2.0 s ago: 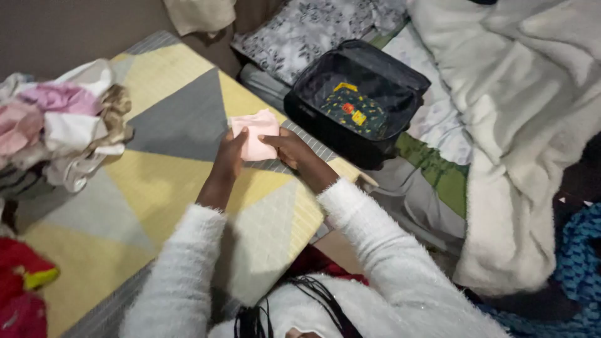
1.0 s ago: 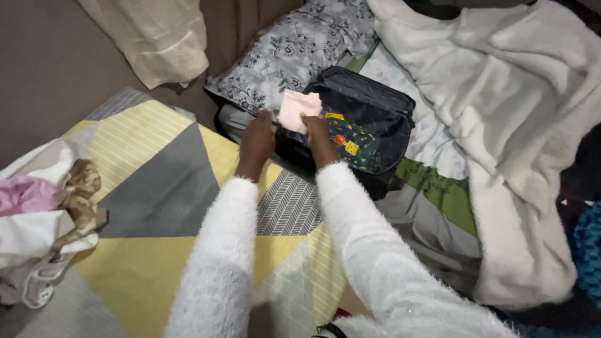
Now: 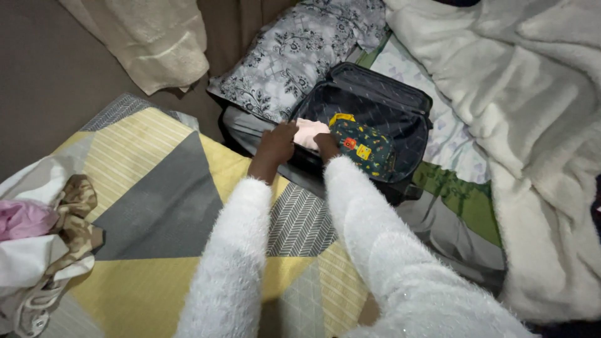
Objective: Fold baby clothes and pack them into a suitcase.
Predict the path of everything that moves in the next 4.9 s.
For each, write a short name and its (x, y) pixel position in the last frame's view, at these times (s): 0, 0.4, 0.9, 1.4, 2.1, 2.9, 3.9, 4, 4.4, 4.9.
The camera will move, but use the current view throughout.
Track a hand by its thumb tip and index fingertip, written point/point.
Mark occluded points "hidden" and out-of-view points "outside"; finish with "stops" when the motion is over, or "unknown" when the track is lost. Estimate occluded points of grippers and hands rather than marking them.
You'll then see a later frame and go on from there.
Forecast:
folded pale pink baby garment: (310, 133) (306, 134) (313, 136) (304, 133) (302, 148) stops
red Minnie Mouse baby leggings: outside outside outside outside outside outside outside outside (152, 306) (135, 296)
left hand: (289, 142)/(297, 127) (291, 145)/(294, 125) (290, 145)/(294, 130) (284, 127)/(287, 111) (200, 249)/(183, 229) outside outside outside outside/(104, 328) (98, 324)/(64, 318)
right hand: (323, 117)/(327, 111) (316, 120)/(315, 118) (300, 134)/(299, 133) (302, 132)/(305, 132) (201, 165)/(193, 153) (198, 175)/(197, 152) (197, 195)/(197, 178) (201, 196)/(199, 180) (153, 248)/(151, 243) (160, 303)/(141, 296)

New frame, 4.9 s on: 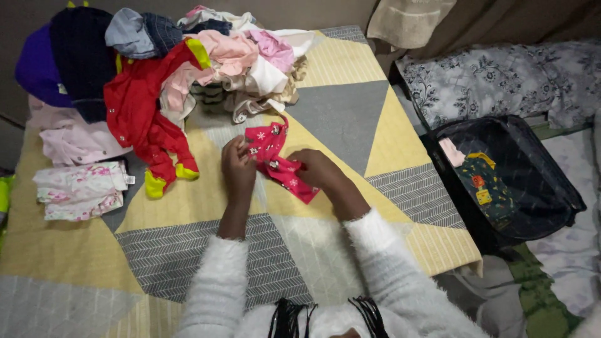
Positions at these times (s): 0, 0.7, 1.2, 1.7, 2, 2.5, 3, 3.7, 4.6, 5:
red Minnie Mouse baby leggings: (278, 160) (297, 172) (298, 159) (293, 169) (294, 171) (298, 172) (293, 168) (286, 156) (283, 153) (288, 158)
left hand: (252, 157)/(242, 138) (274, 152)/(271, 149) (265, 151)/(272, 144) (241, 149)/(258, 145) (259, 150)/(263, 142) (278, 150)/(278, 138) (267, 145)/(270, 133) (248, 149)/(244, 139) (265, 196)/(254, 170) (264, 206)/(272, 196)
right hand: (293, 175)/(287, 161) (293, 155)/(298, 160) (311, 141)/(303, 144) (322, 140)/(317, 135) (319, 142)/(318, 135) (317, 145)/(317, 147) (317, 134)/(318, 133) (321, 139)/(319, 134) (314, 174)/(312, 163) (327, 184)/(321, 165)

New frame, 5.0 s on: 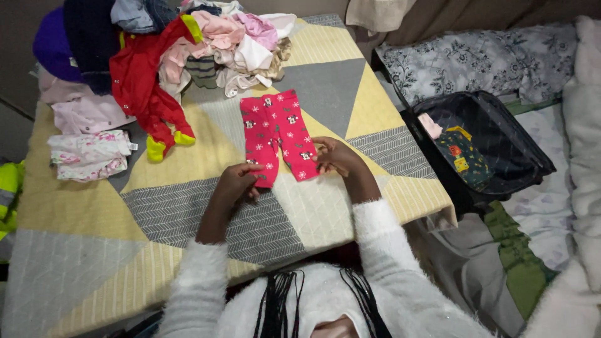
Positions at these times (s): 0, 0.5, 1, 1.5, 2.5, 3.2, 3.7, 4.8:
left hand: (255, 177)/(263, 170) (255, 158)/(255, 152) (286, 183)/(276, 156) (259, 181)/(259, 167) (281, 176)/(279, 160) (271, 144)/(259, 123) (260, 124)/(240, 102) (245, 108)/(241, 99)
right hand: (314, 156)/(309, 141) (317, 142)/(315, 140) (292, 165)/(290, 151) (293, 166)/(291, 152) (294, 167)/(291, 154) (294, 163)/(291, 150) (292, 126)/(298, 111) (290, 102)/(292, 100)

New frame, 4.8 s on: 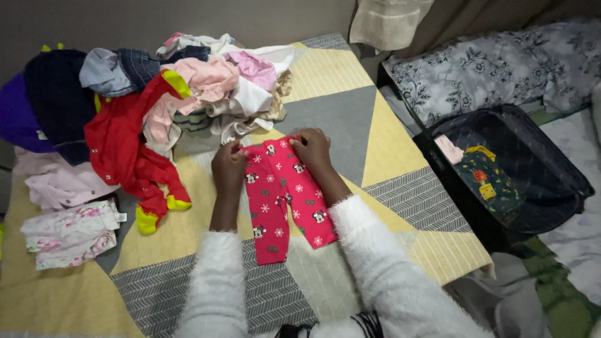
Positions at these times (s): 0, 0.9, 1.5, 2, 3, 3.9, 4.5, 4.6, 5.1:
left hand: (243, 153)/(238, 142) (237, 153)/(237, 142) (244, 154)/(232, 134) (246, 161)/(231, 137) (246, 161)/(239, 139) (256, 151)/(255, 145) (243, 150)/(226, 130) (239, 152)/(226, 130) (246, 147)/(234, 130)
right hand: (291, 141)/(293, 138) (292, 141)/(295, 139) (293, 139)/(296, 136) (296, 145)/(294, 133) (297, 151)/(295, 130) (281, 148)/(269, 140) (289, 141)/(293, 120) (294, 138)/(293, 118) (285, 142)/(286, 128)

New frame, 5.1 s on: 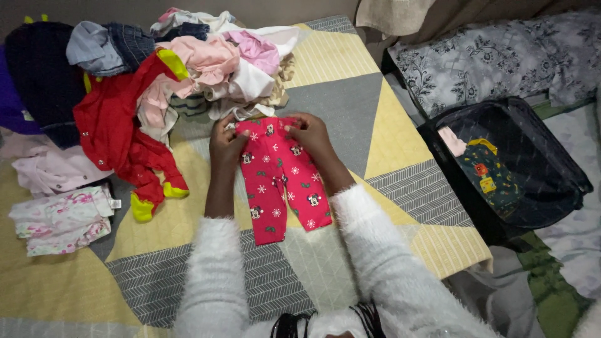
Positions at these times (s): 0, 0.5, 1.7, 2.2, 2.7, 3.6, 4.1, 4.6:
red Minnie Mouse baby leggings: (278, 171) (282, 168) (288, 170) (289, 178) (271, 175) (298, 159) (275, 172) (273, 172)
left hand: (247, 133)/(234, 114) (251, 146)/(256, 127) (279, 145)/(276, 123) (283, 154)/(285, 128) (283, 145)/(259, 133) (289, 184)/(293, 170) (254, 215)/(244, 200) (258, 217)/(250, 227)
right hand: (287, 129)/(288, 114) (302, 120)/(302, 118) (284, 134)/(273, 92) (282, 149)/(268, 91) (301, 148)/(280, 118) (303, 94)/(310, 75) (281, 120)/(282, 111) (279, 124)/(280, 107)

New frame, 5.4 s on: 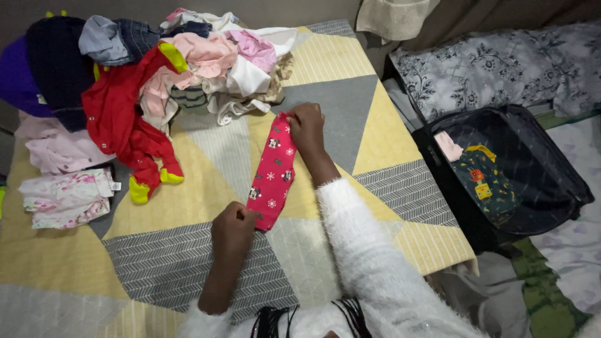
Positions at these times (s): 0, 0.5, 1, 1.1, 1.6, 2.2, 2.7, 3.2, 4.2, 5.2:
left hand: (251, 211)/(245, 217) (252, 215)/(247, 221) (253, 218)/(246, 227) (251, 213)/(236, 221) (295, 220)/(286, 187) (293, 219)/(285, 192) (290, 219)/(284, 194) (293, 221)/(283, 194) (295, 222)/(284, 194) (295, 223)/(287, 200)
right hand: (287, 120)/(289, 116) (287, 114)/(288, 111) (284, 119)/(290, 113) (291, 114)/(294, 106) (304, 113)/(302, 99) (297, 130)/(300, 121) (298, 122)/(310, 111) (265, 152)/(283, 123) (269, 154)/(281, 127) (266, 174)/(269, 145)

